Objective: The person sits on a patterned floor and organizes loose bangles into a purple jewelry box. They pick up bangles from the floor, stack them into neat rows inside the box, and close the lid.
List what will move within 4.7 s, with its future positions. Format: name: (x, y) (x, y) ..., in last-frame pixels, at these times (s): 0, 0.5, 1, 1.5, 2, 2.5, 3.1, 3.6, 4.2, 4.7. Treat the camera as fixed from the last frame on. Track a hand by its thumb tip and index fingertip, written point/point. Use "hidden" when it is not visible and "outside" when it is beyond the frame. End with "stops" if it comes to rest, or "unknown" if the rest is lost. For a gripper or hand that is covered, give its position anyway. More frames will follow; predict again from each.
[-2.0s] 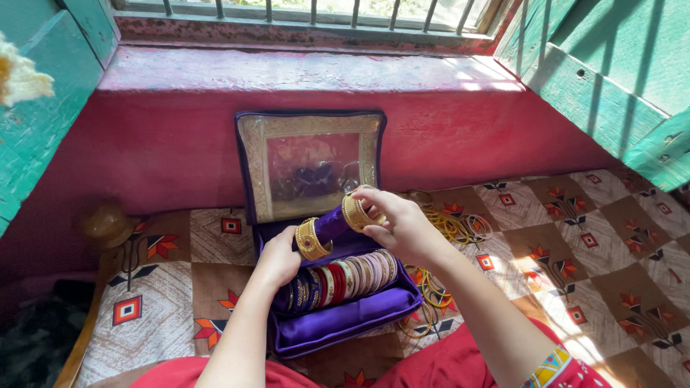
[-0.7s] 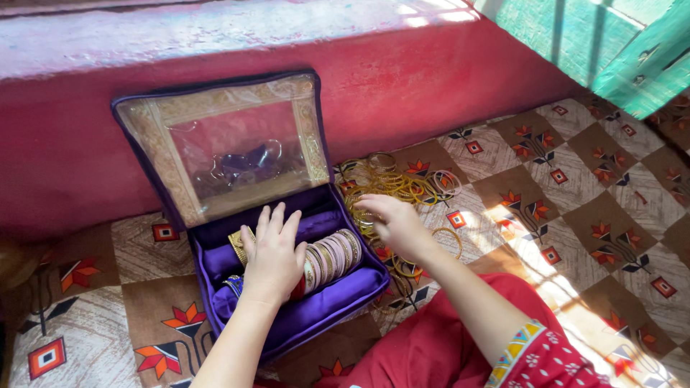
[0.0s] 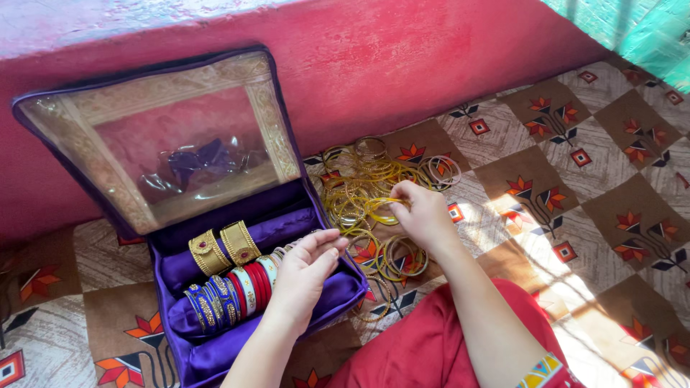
bunch of yellow studded bangles: (383, 210) (322, 244) (319, 239) (327, 205) (359, 212) (377, 216) (359, 225) (355, 229) (356, 220) (317, 238)
left hand: (335, 248)/(340, 231) (290, 228)/(309, 216) (287, 225)/(305, 211) (359, 217)/(353, 193) (369, 200)/(355, 181) (365, 185)/(367, 185) (341, 198)/(349, 198) (338, 204)/(344, 201) (337, 198)/(353, 198) (284, 217)/(313, 216)
right hand: (391, 202)/(394, 194) (373, 214)/(371, 208) (374, 214)/(380, 208) (405, 205)/(405, 205) (416, 203)/(418, 194) (413, 189)/(411, 187) (403, 202)/(401, 188) (406, 190)/(409, 182) (385, 207)/(375, 201) (359, 219)/(365, 210)

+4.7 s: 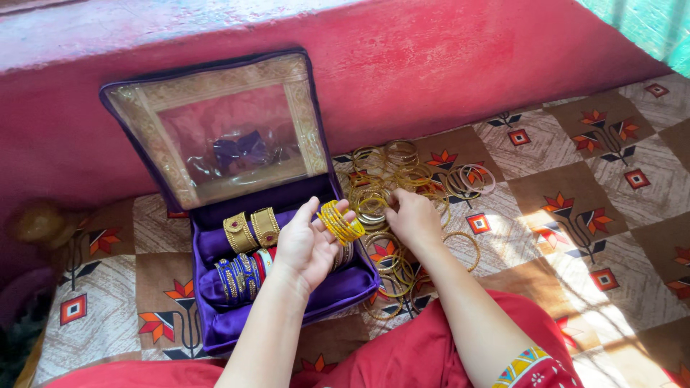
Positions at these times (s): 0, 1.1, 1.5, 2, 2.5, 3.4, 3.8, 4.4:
bunch of yellow studded bangles: (341, 222) (343, 230) (347, 225) (339, 229) (342, 227) (358, 216) (359, 230) (368, 215)
left hand: (312, 199)/(340, 202) (316, 206)/(333, 205) (319, 200)/(350, 201) (314, 205)/(337, 204) (319, 203)/(341, 204) (347, 197)/(341, 185) (357, 190)/(345, 179) (289, 224)/(295, 206)
right hand: (386, 211)/(394, 204) (392, 205)/(393, 197) (374, 210)/(371, 204) (396, 211)/(402, 208) (374, 206)/(375, 201) (380, 207)/(367, 209) (358, 225)/(347, 214) (364, 214)/(364, 205)

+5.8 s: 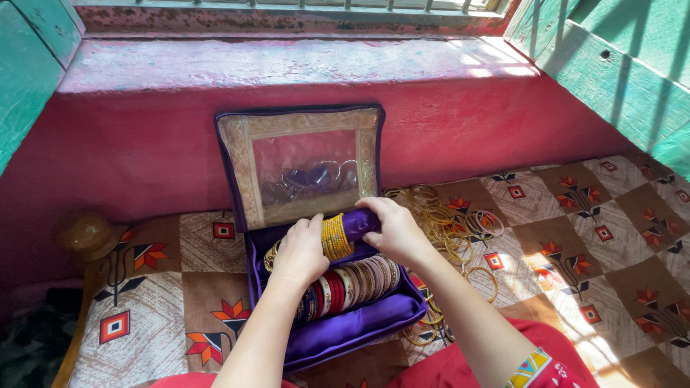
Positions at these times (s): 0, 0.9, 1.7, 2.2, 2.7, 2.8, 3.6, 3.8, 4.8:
purple jewelry box: (317, 231) (317, 231) (317, 231) (317, 231) (317, 231) (317, 231) (317, 231) (319, 234) (296, 235)
purple bangle roll: (326, 238) (322, 254) (311, 257) stops
wide gold cuff bangle: (273, 257) (288, 259) stops
bunch of yellow studded bangles: (336, 237) hidden (325, 253) stops
bunch of yellow and beaded bangles: hidden hidden (422, 260) (401, 275) (407, 260) (419, 260) (392, 281) (394, 282) (401, 304)
left hand: (322, 254)/(319, 208) (372, 246)/(370, 229) (413, 265)/(413, 244) (403, 259)/(405, 247) (415, 256)/(406, 239) (423, 261)/(415, 244) (397, 266)/(386, 246) (398, 266)/(387, 246) (413, 303)/(395, 273)
right hand: (363, 236)/(359, 203) (413, 216)/(409, 212) (438, 253)/(431, 246) (423, 249)/(423, 241) (458, 242)/(455, 240) (451, 247)/(446, 247) (444, 275)/(439, 252) (409, 304)/(405, 279) (451, 278)/(451, 275)

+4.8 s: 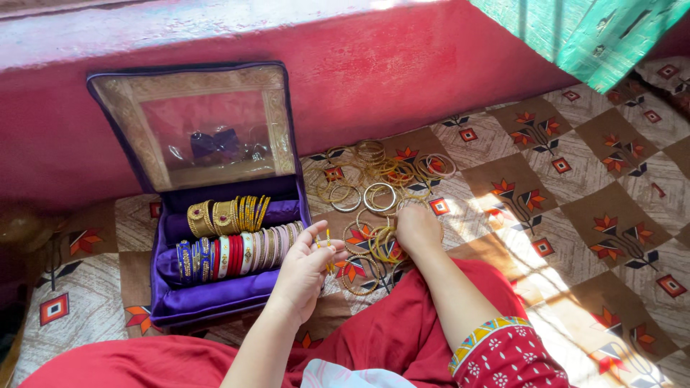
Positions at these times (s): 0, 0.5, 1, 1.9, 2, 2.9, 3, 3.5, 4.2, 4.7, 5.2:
bunch of yellow and beaded bangles: (328, 250) (339, 251) (342, 253) (331, 248) (333, 249) (327, 245) (329, 245) (329, 248) (338, 247) (338, 250) (346, 247)
left hand: (333, 246)/(325, 222) (326, 233)/(330, 223) (342, 235)/(330, 216) (304, 222)/(314, 211) (308, 228)/(317, 217) (300, 226)/(314, 215) (304, 225)/(323, 219) (303, 227)/(321, 224) (313, 227)/(346, 231) (308, 228)/(342, 230) (319, 225)/(355, 229)
right hand: (399, 227)/(400, 224) (398, 234)/(399, 227) (394, 216)/(392, 198) (383, 234)/(380, 228) (376, 229)/(377, 224) (366, 225)/(371, 220) (364, 224)/(368, 219) (368, 265)/(370, 255) (393, 217)/(390, 209) (405, 226)/(410, 227) (371, 241)/(371, 240)

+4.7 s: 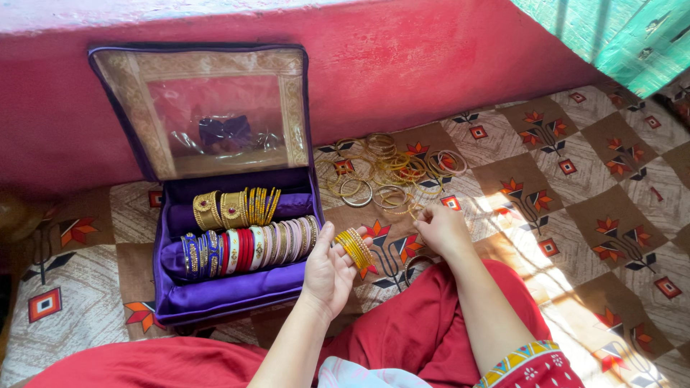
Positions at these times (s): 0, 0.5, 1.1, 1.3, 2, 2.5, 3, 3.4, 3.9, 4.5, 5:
purple bangle roll: (240, 209) (240, 209) (240, 209) (240, 209) (240, 209) (250, 204) (260, 193) (255, 192) (260, 193) (257, 203) (251, 206)
wide gold cuff bangle: (233, 209) (233, 209) (233, 209) (233, 209) (233, 209) (233, 209) (221, 197) (216, 198) (221, 199) (232, 204) (232, 204)
bunch of yellow and beaded bangles: (354, 248) (363, 245) (362, 245) (361, 246) (376, 258) (363, 240) (350, 183) (298, 175) (295, 184) (295, 191) (283, 196)
left hand: (324, 224)/(357, 227) (335, 221)/(371, 227) (331, 221)/(341, 210) (341, 221)/(340, 214) (395, 237)/(366, 195) (298, 208)/(305, 195) (290, 199)/(280, 174) (286, 202)/(275, 175) (281, 202)/(276, 163) (307, 201)/(300, 161) (315, 203)/(308, 170)
right hand: (417, 224)/(421, 225) (387, 239)/(385, 238) (423, 238)/(431, 234) (406, 232)/(408, 235) (378, 237)/(361, 241) (370, 228)/(359, 226) (342, 187)/(345, 183) (303, 183)/(291, 168) (320, 183)/(314, 158) (314, 200)/(306, 170) (344, 204)/(335, 181)

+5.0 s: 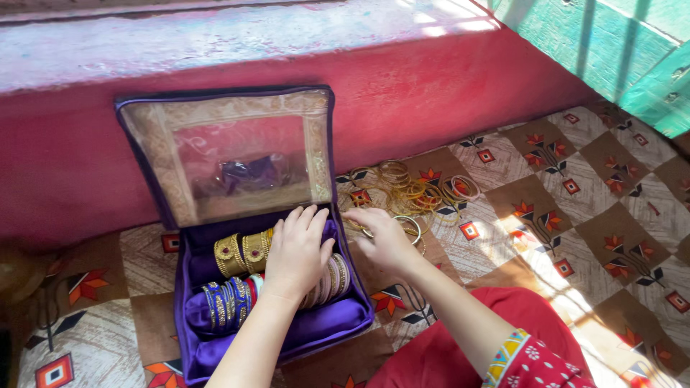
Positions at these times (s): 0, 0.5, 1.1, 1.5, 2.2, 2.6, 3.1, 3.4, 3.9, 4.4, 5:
bunch of gold beaded bangles: hidden hidden hidden (394, 186) (379, 261) (385, 248) (377, 263) (372, 265) (378, 256) (382, 255) (370, 271)
left hand: (332, 242)/(322, 209) (396, 230)/(396, 222) (383, 187)/(384, 182) (384, 189)/(382, 190) (373, 240)/(377, 243) (372, 232)/(384, 230) (365, 241)/(374, 240) (363, 243)/(371, 241) (364, 237)/(378, 236) (371, 235)/(383, 236) (371, 246)/(380, 250)
right hand: (358, 239)/(348, 215) (431, 228)/(427, 217) (423, 214)/(421, 212) (442, 192)/(442, 191) (403, 217)/(401, 208) (407, 217)/(401, 213) (402, 244)/(410, 237) (423, 229)/(422, 224) (408, 221)/(406, 210) (420, 219)/(422, 212) (431, 265)/(428, 264)

